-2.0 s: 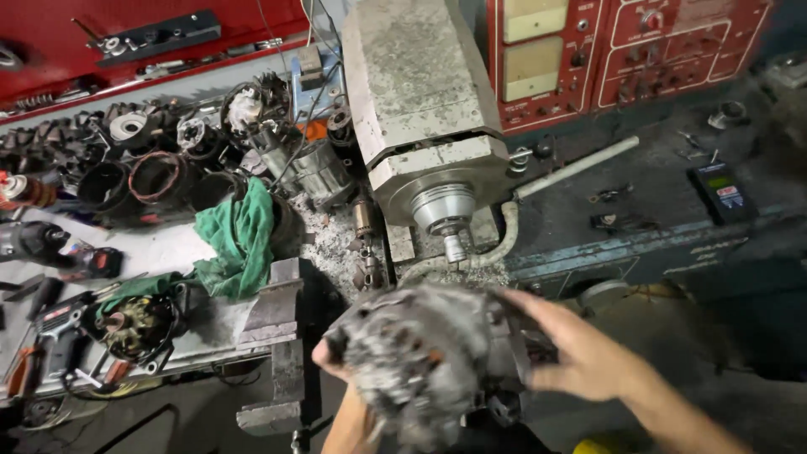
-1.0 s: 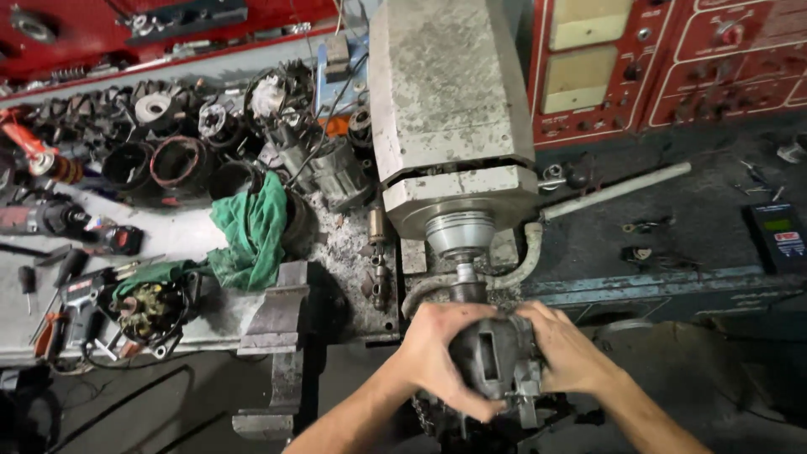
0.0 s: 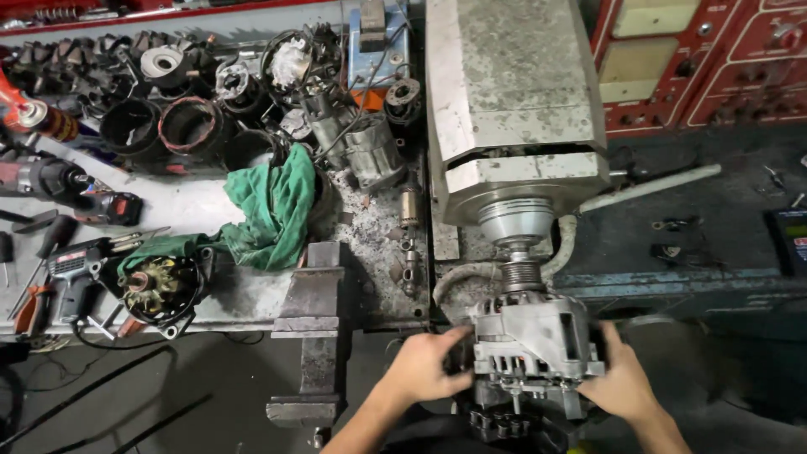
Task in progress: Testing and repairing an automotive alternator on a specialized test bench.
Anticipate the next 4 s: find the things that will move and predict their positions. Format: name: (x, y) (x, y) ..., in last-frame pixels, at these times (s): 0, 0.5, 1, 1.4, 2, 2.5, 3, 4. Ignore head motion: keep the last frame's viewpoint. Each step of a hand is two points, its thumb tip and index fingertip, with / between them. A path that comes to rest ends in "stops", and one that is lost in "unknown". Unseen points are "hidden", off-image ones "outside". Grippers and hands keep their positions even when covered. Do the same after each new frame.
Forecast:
silver alternator: (530, 340) (524, 343) (545, 345) (526, 329) (568, 326) (592, 321) (558, 310) (528, 323)
left hand: (466, 375)/(467, 329) (474, 375)/(470, 356) (474, 360)/(477, 339) (510, 279)/(511, 267) (514, 293)/(516, 275) (518, 305)/(514, 280) (490, 349)/(487, 310) (470, 352)/(461, 317)
right hand: (577, 382)/(584, 337) (569, 386)/(579, 354) (577, 382)/(588, 381) (569, 364)/(574, 352) (632, 341)/(633, 301) (630, 324)/(629, 304) (606, 335)/(605, 296) (565, 357)/(571, 345)

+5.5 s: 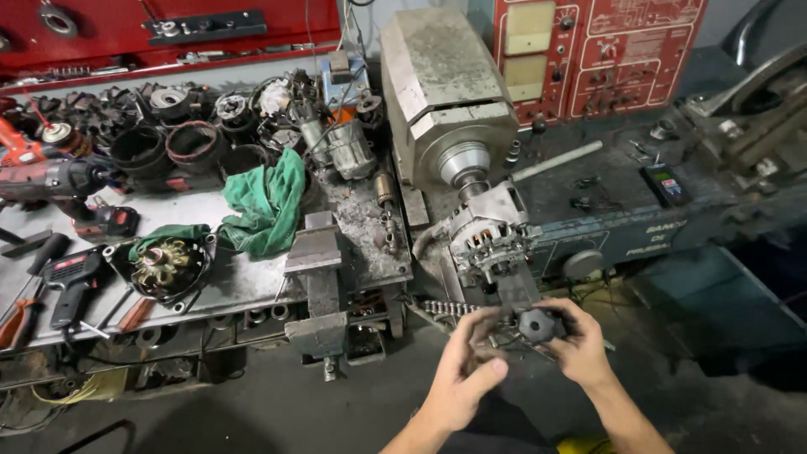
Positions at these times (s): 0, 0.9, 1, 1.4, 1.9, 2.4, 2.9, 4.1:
clamping chain with black star knob: (504, 319) (518, 328) (523, 332) (529, 336) (524, 282) (524, 277) (517, 269) (525, 259)
left hand: (505, 372)/(499, 331) (504, 361)/(492, 316) (522, 364)/(506, 321) (477, 362)/(470, 336) (468, 302)/(457, 275) (479, 311)/(462, 285) (461, 307)/(444, 272) (462, 295)/(451, 276)
right hand: (538, 346)/(538, 310) (537, 347)/(531, 319) (535, 351)/(533, 321) (536, 355)/(540, 315) (529, 315)/(552, 286) (527, 304)/(538, 264) (524, 294)/(531, 252) (546, 277)/(542, 255)

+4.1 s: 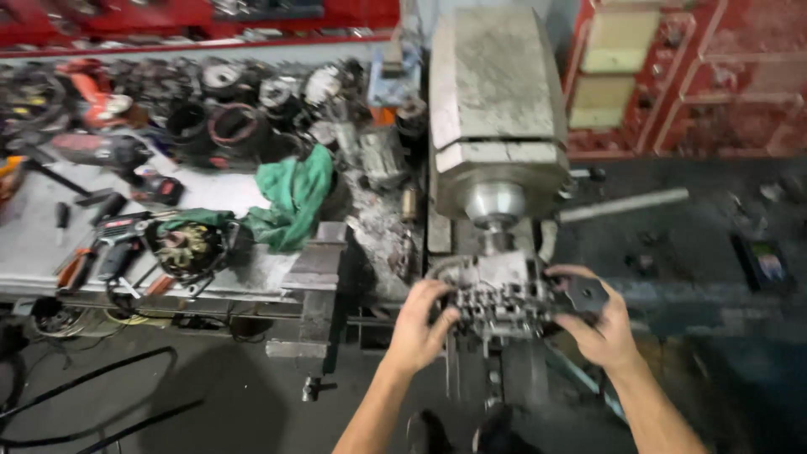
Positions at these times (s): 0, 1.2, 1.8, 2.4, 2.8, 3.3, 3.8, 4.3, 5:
clamping chain with black star knob: (517, 299) (528, 283) (533, 277) (533, 271) (536, 269) (536, 264) (536, 265) (523, 273) (522, 260)
left hand: (459, 316)/(453, 294) (471, 289)/(471, 276) (490, 313)/(477, 280) (492, 309)/(478, 275) (495, 303)/(483, 269) (492, 299)/(482, 267) (494, 302)/(483, 270) (481, 304)/(468, 272) (480, 298)/(463, 268)
right hand: (555, 321)/(558, 295) (596, 304)/(575, 270) (581, 285)/(606, 261) (575, 260)/(632, 265) (583, 271)/(622, 254) (578, 258)/(613, 247) (583, 257)/(626, 247) (581, 276)/(608, 250) (567, 271)/(595, 245)

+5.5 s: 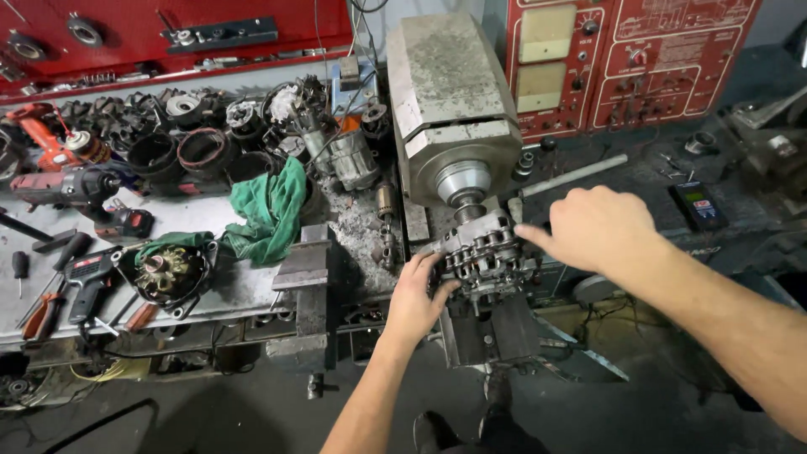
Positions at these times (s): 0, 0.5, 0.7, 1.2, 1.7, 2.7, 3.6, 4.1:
clamping chain with black star knob: (492, 246) (490, 245) (489, 242) (486, 236) (487, 234) (487, 228) (490, 229) (495, 225)
right hand: (527, 232)/(580, 230) (544, 244)/(563, 227) (530, 229)/(580, 232) (524, 223)/(583, 232) (538, 237)/(552, 213) (522, 215)/(568, 210) (524, 214)/(566, 206) (525, 210)/(565, 199)

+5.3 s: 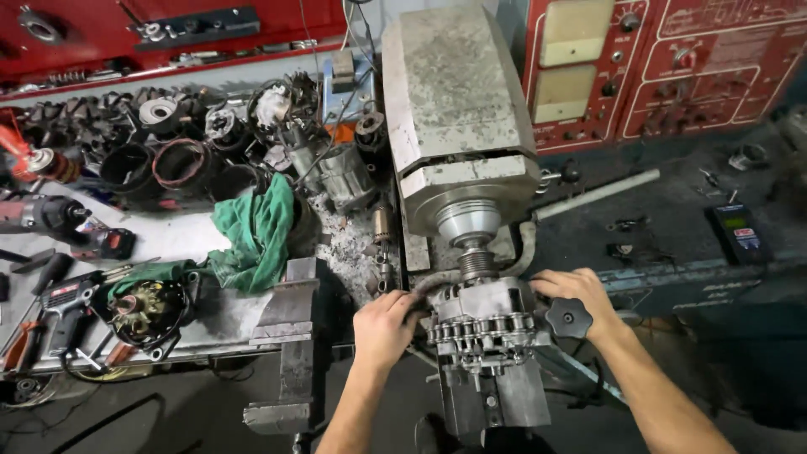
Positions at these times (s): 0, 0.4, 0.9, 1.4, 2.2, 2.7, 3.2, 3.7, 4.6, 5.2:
clamping chain with black star knob: (499, 325) (499, 325) (464, 309) (460, 299) (462, 292) (467, 291) (467, 290) (466, 288) (505, 311) (505, 311)
left hand: (417, 311)/(416, 293) (428, 305)/(425, 297) (429, 295)/(421, 303) (427, 293)/(425, 294) (435, 317)/(431, 291) (433, 319)/(428, 294) (431, 322)/(427, 296) (431, 323)/(425, 297) (420, 312)/(413, 289) (426, 313)/(429, 297)
right hand: (540, 304)/(532, 286) (539, 268)/(521, 247) (507, 274)/(558, 273) (501, 274)/(558, 265) (510, 265)/(547, 238) (540, 277)/(540, 230) (541, 276)/(534, 231) (536, 277)/(558, 246) (600, 257)/(558, 226) (540, 303)/(537, 279)

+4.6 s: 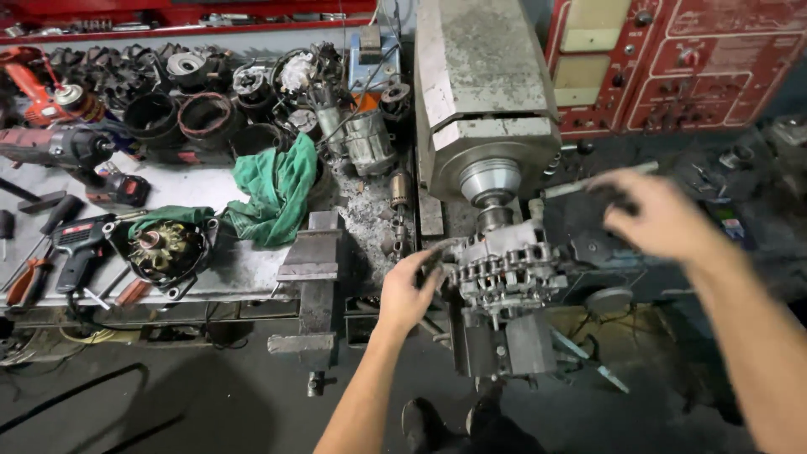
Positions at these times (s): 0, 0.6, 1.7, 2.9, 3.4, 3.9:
clamping chain with black star knob: (520, 261) (520, 261) (526, 253) (520, 235) (517, 227) (524, 223)
left hand: (439, 274)/(435, 253) (443, 279)/(447, 263) (481, 242)/(469, 250) (411, 402)/(404, 389) (412, 410)/(406, 395) (412, 415)/(408, 402)
right hand: (620, 239)/(582, 206) (551, 286)/(550, 263) (595, 269)/(591, 231) (564, 242)/(601, 229) (585, 243)/(613, 226) (599, 238)/(604, 210)

